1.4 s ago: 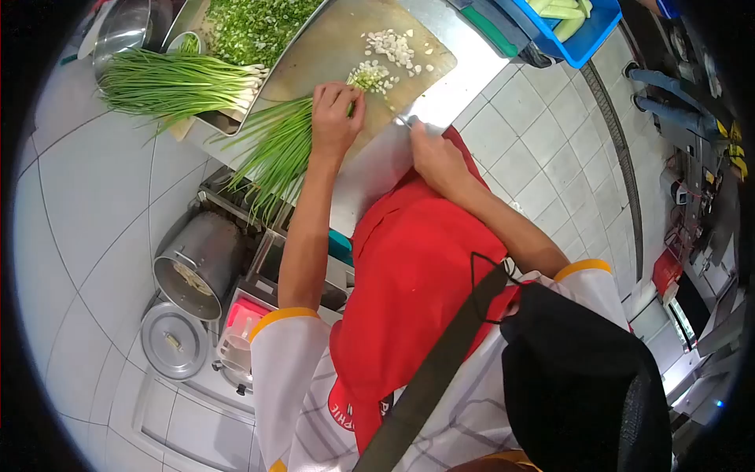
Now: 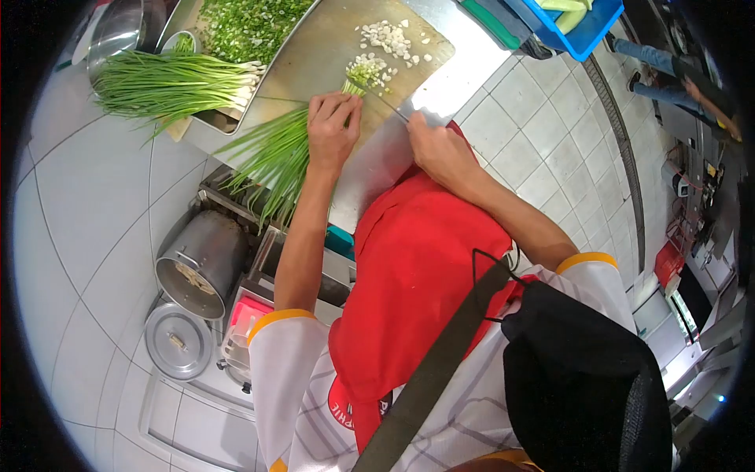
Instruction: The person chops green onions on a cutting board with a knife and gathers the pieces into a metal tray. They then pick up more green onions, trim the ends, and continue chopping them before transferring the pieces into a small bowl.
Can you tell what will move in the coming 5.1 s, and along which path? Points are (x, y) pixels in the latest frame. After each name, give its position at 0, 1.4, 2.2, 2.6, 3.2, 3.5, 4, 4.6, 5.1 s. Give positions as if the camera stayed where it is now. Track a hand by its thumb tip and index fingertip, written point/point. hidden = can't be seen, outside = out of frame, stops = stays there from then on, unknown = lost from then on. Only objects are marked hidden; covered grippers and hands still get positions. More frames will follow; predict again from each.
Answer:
white-handled knife: (401, 116) (427, 128) (388, 117) (429, 138) (409, 118) (406, 115) (420, 125) stops
bunch of trimmed green onions: (287, 144) (290, 146) (290, 149) (297, 151) (310, 162) stops
left hand: (358, 103)/(357, 97) (359, 116)/(349, 107) (353, 110)/(351, 106) (361, 109)/(359, 107) (367, 111)/(366, 108) (368, 110)/(365, 108) stops
right hand: (421, 137)/(421, 129) (434, 143)/(436, 132) (391, 130)/(403, 129) (436, 153)/(445, 151) (417, 129)/(431, 124) (411, 127)/(420, 122) (429, 134)/(441, 133) (430, 141)/(440, 138) (427, 135)/(440, 135)

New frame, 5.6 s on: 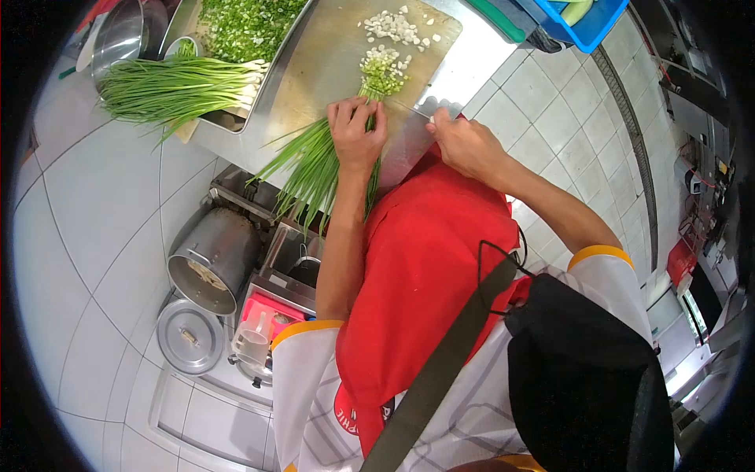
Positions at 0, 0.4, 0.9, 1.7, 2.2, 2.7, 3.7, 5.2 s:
white-handled knife: (425, 117) (422, 119) (455, 140) (420, 120) (416, 115) (438, 130) (410, 117) (392, 141)
left hand: (376, 106)/(373, 106) (377, 105)/(374, 107) (391, 119)/(342, 93) (383, 117)/(374, 112) (376, 115)/(373, 113) (374, 112)/(372, 113) (374, 111)/(372, 109) (380, 143)/(330, 126)
right hand: (433, 129)/(445, 125) (424, 126)/(435, 122) (461, 154)/(473, 152) (428, 128)/(438, 124) (424, 125)/(437, 121) (446, 139)/(458, 137) (414, 124)/(426, 120) (398, 150)/(414, 146)

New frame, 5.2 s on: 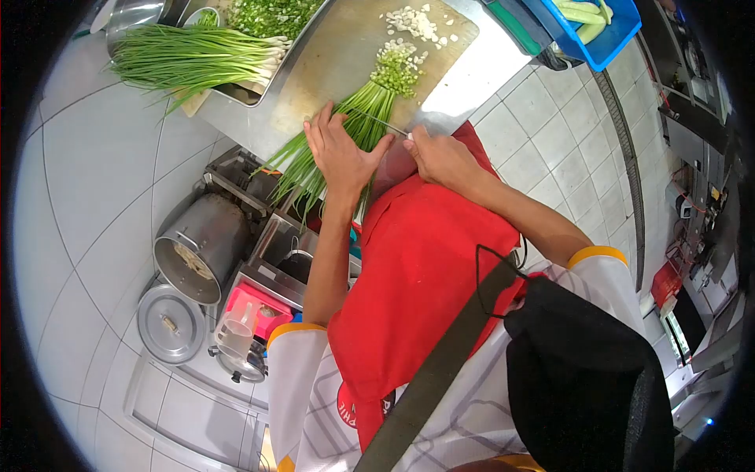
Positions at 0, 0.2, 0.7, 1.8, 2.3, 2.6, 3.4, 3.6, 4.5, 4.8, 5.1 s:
white-handled knife: (403, 133) (402, 134) (402, 133) (400, 131) (395, 128) (435, 151) (339, 27) (333, 25) stops
bunch of trimmed green onions: (324, 144) (324, 145) (327, 157) (329, 159) (322, 158) (318, 163) (315, 176) (316, 179) (326, 165) (323, 172) (323, 173)
bundle of short green onion segments: hidden hidden hidden hidden (367, 93) (367, 93) (367, 93) (367, 93) (310, 83) (311, 76) (311, 76)
left hand: (389, 136)/(343, 113) (386, 136)/(345, 115) (382, 135)/(351, 119) (377, 135)/(369, 126) (367, 127)/(361, 120) (366, 126)/(361, 120) (364, 136)/(355, 129) (364, 140)/(356, 133) (378, 129)/(370, 121) (372, 138)/(365, 131) (371, 139)/(364, 130)
right hand: (407, 144)/(422, 142) (406, 144)/(421, 143) (405, 142)/(420, 141) (404, 142)/(419, 139) (399, 140)/(414, 137) (441, 163)/(454, 162) (351, 34)/(333, 19) (373, 80)/(329, 57) (329, 86)/(300, 78) (393, 105)/(356, 87) (394, 106)/(364, 89)

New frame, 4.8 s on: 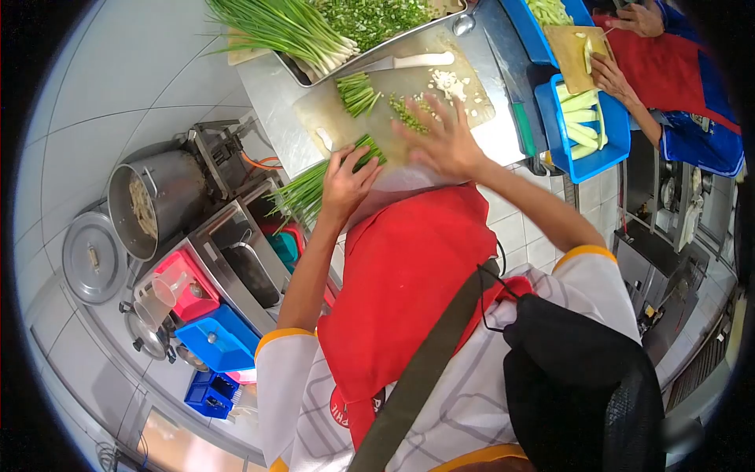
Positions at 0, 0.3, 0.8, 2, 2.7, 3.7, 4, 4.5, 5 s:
bunch of trimmed green onions: (322, 178) (322, 179) (325, 172) (367, 151) stops
small white bowl: hidden hidden hidden outside outside (492, 49) stops
large bunch of whole green onions: (287, 26) (287, 26) (287, 26) (287, 26) (260, 13) (290, 25) stops
left hand: (377, 168)/(376, 160) (376, 169)/(376, 159) (382, 164)/(382, 155) (319, 2)/(245, 13) (361, 30)/(341, 28) (375, 83)/(374, 76) (334, 110)/(330, 104) (348, 102)/(339, 94) (355, 106)/(356, 101)
right hand: (409, 150)/(392, 121) (407, 151)/(392, 126) (395, 133)/(386, 108) (396, 63)/(399, 60) outside (506, 61)/(499, 65) (492, 57)/(496, 57) (372, 94)/(367, 85) (374, 113)/(374, 94)

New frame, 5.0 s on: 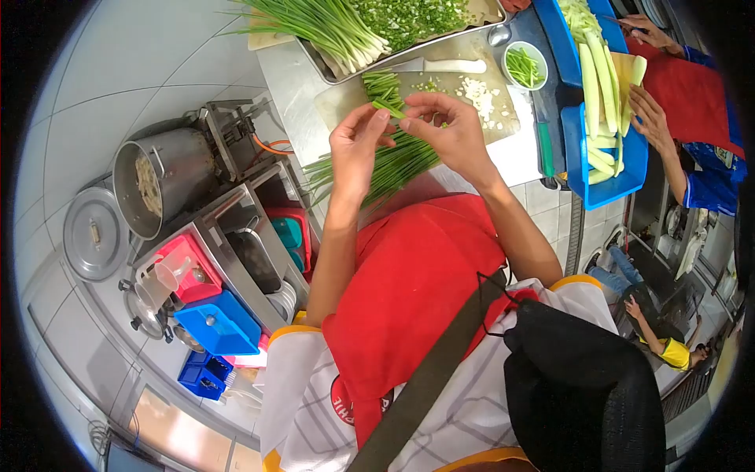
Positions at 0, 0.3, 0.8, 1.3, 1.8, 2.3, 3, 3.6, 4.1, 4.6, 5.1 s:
short green onion piece: (388, 110) (397, 107) (390, 104) (436, 95) (535, 76) hidden hidden hidden hidden hidden hidden
short green onion piece: hidden hidden hidden hidden hidden hidden hidden (405, 103) (414, 101) (397, 93) (423, 88)
left hand: (384, 113)/(384, 106) (396, 111)/(398, 105) (379, 106)/(385, 90) (429, 95)/(427, 77) (480, 77)/(470, 62) (428, 118)/(420, 112) (376, 120)/(370, 112) (396, 114)/(394, 102) (404, 96)/(410, 92) (382, 91)/(388, 88) (411, 89)/(417, 83)
right hand: (404, 123)/(405, 102) (412, 117)/(412, 106) (423, 108)/(415, 98) (463, 102)/(452, 95) (545, 75)/(545, 73) (447, 120)/(439, 112) (454, 57)/(449, 48) (419, 109)/(417, 103) (435, 99)/(425, 96) (473, 76)/(462, 77) (465, 60)/(464, 50)

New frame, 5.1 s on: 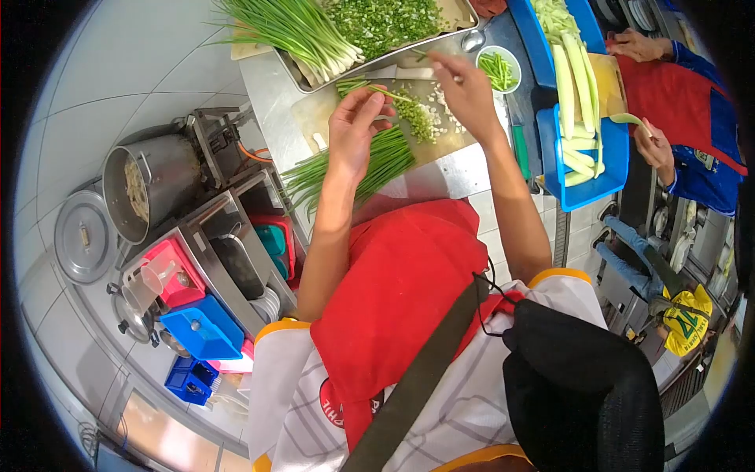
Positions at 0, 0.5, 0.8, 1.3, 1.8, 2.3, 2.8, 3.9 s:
short green onion piece: (389, 94) (498, 89) (492, 78) hidden hidden hidden hidden hidden
short green onion piece: hidden hidden hidden hidden hidden (356, 126) (355, 117) (362, 108)
left hand: (377, 95)/(383, 90) (357, 107)/(349, 98) (347, 129)/(336, 119) (336, 125)/(329, 118) (336, 132)/(332, 122) (350, 127)/(342, 123) (357, 122)/(354, 118) (359, 109)/(364, 105)
right hand: (433, 66)/(433, 56) (503, 89)/(505, 87) (484, 92)/(486, 79) (377, 113)/(376, 108) (394, 117)/(383, 111) (378, 124)/(373, 120) (443, 69)/(441, 63) (417, 82)/(416, 81)

